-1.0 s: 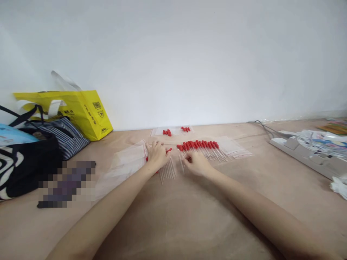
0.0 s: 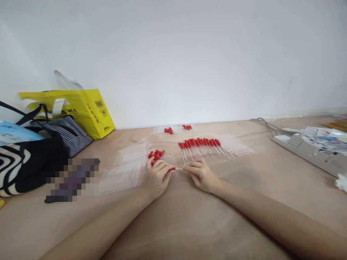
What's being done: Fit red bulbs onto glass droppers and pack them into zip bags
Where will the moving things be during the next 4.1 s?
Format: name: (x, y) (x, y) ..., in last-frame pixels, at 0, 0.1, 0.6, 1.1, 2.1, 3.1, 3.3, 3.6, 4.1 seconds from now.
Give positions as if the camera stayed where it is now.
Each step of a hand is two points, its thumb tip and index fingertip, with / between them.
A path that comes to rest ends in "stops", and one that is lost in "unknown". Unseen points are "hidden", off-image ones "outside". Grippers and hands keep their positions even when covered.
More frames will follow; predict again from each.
red rubber bulb: (172, 169) (173, 169) (173, 172) (175, 172) (174, 172) (178, 153) (176, 149) (174, 148) (172, 149)
glass dropper tube: (183, 169) (183, 170) (183, 170) (184, 172) (183, 172) (186, 158) (181, 155) (178, 156) (176, 159)
left hand: (174, 169)/(175, 170) (174, 169)/(176, 171) (176, 171)/(177, 174) (176, 172)/(177, 174) (177, 172)/(177, 173) (166, 163)/(162, 151) (161, 161)/(159, 153) (160, 162)/(161, 157) (161, 155)/(159, 152)
right hand: (188, 172)/(182, 171) (189, 172)/(181, 171) (192, 171)/(185, 174) (186, 172)/(188, 180) (186, 172)/(185, 174) (186, 160)/(184, 160) (181, 154)/(180, 150) (176, 154)/(177, 150) (188, 167)/(191, 169)

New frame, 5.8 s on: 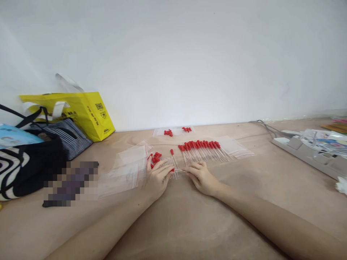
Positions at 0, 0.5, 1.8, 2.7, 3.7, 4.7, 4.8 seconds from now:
red rubber bulb: (172, 170) (173, 174) (171, 172) (177, 150) stops
glass dropper tube: (182, 170) (182, 173) (181, 173) (181, 157) stops
red rubber bulb: hidden hidden hidden hidden (150, 156) (154, 166) (155, 166)
left hand: (173, 171)/(177, 169) (174, 173)/(178, 174) (177, 176)/(175, 165) (160, 164)/(160, 154) (154, 156)/(152, 155) (161, 162)/(162, 162) (162, 164)/(162, 164)
right hand: (189, 174)/(181, 171) (188, 175)/(182, 174) (183, 174)/(180, 176) (182, 156)/(182, 153) (179, 154)/(181, 155) (177, 170)/(180, 172) (177, 169)/(181, 172)

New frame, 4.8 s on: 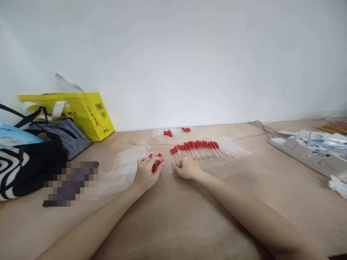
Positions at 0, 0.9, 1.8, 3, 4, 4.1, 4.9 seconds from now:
red rubber bulb: (155, 166) (169, 170) (171, 169) (172, 171) (179, 148) stops
glass dropper tube: (175, 168) (185, 180) (180, 170) (182, 170) (182, 156) (182, 157) hidden
left hand: (162, 164)/(162, 164) (171, 169)/(172, 170) (171, 169)/(175, 169) (175, 173)/(175, 170) (151, 157)/(152, 156) (154, 158)/(154, 157) (160, 155)/(155, 158)
right hand: (177, 169)/(180, 172) (188, 181)/(191, 177) (184, 171)/(179, 170) (186, 171)/(181, 172) (182, 153)/(182, 151) (181, 153)/(181, 153) (173, 166)/(174, 165)

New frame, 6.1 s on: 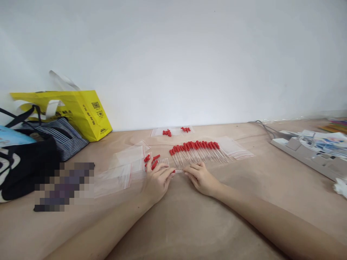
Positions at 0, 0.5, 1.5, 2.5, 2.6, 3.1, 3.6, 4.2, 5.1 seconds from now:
red rubber bulb: (172, 172) (174, 176) (174, 178) (179, 155) (179, 152) (178, 149) (179, 149) hidden hidden
glass dropper tube: (181, 171) (182, 175) (182, 176) (187, 162) (186, 158) (183, 157) hidden hidden hidden
red rubber bulb: hidden hidden hidden hidden hidden (150, 158) (155, 156) (166, 165) (160, 161)
glass dropper tube: hidden hidden hidden hidden hidden hidden (168, 168) (177, 167) (171, 165)
left hand: (173, 172)/(177, 172) (176, 176)/(178, 177) (178, 178)/(178, 181) (159, 159)/(160, 155) (153, 157)/(154, 157) (156, 156)/(154, 157) (159, 156)/(155, 159) (167, 165)/(166, 165) (161, 161)/(163, 161)
right hand: (187, 174)/(182, 173) (190, 176)/(184, 176) (188, 177)/(184, 178) (187, 166)/(188, 168) (187, 160)/(186, 160) (180, 153)/(181, 152) (167, 165)/(172, 166) (178, 164)/(180, 167) (173, 163)/(175, 164)

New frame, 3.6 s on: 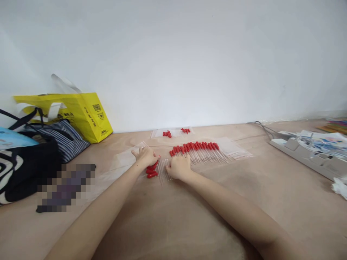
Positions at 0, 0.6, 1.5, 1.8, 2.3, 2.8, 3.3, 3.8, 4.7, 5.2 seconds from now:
red rubber bulb: (156, 157) (166, 166) (160, 162) (166, 166) (172, 169) (173, 173) (174, 175) (173, 175) (170, 174) (172, 167)
glass dropper tube: (168, 169) (177, 168) (171, 166) (184, 165) (180, 168) (181, 172) (181, 173) (182, 174) (180, 174) (181, 171)
left hand: (159, 157)/(155, 160) (167, 166)/(166, 166) (161, 162)/(164, 162) (166, 167)/(169, 166) (168, 171)/(176, 166) (174, 172)/(178, 172) (175, 174)/(178, 174) (175, 175)/(178, 171) (177, 175)/(176, 168) (165, 166)/(170, 163)
right hand: (167, 166)/(172, 167) (178, 164)/(180, 167) (173, 164)/(175, 165) (188, 165)/(184, 166) (189, 171)/(180, 169) (190, 174)/(180, 174) (190, 175)/(181, 176) (186, 176)/(182, 175) (183, 174)/(182, 178) (183, 172)/(183, 174)

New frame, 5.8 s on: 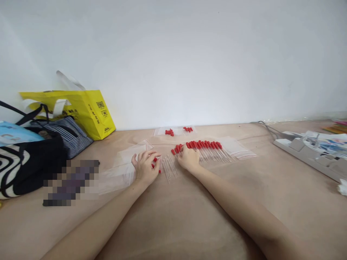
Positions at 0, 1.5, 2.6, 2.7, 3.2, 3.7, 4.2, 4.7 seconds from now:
red rubber bulb: (155, 160) (179, 167) (179, 170) (178, 170) (178, 171) (175, 168) stops
left hand: (158, 158)/(160, 157) (174, 168)/(181, 165) (179, 170)/(181, 171) (179, 170)/(182, 171) (180, 172)/(186, 170) (177, 167)/(178, 167) (179, 170)/(179, 172) (179, 169)/(180, 170)
right hand: (181, 154)/(182, 152) (200, 168)/(190, 167) (196, 171)/(186, 170) (196, 171)/(186, 170) (190, 172)/(182, 172) (190, 170)/(188, 170) (189, 169)/(188, 173) (187, 168)/(188, 175)

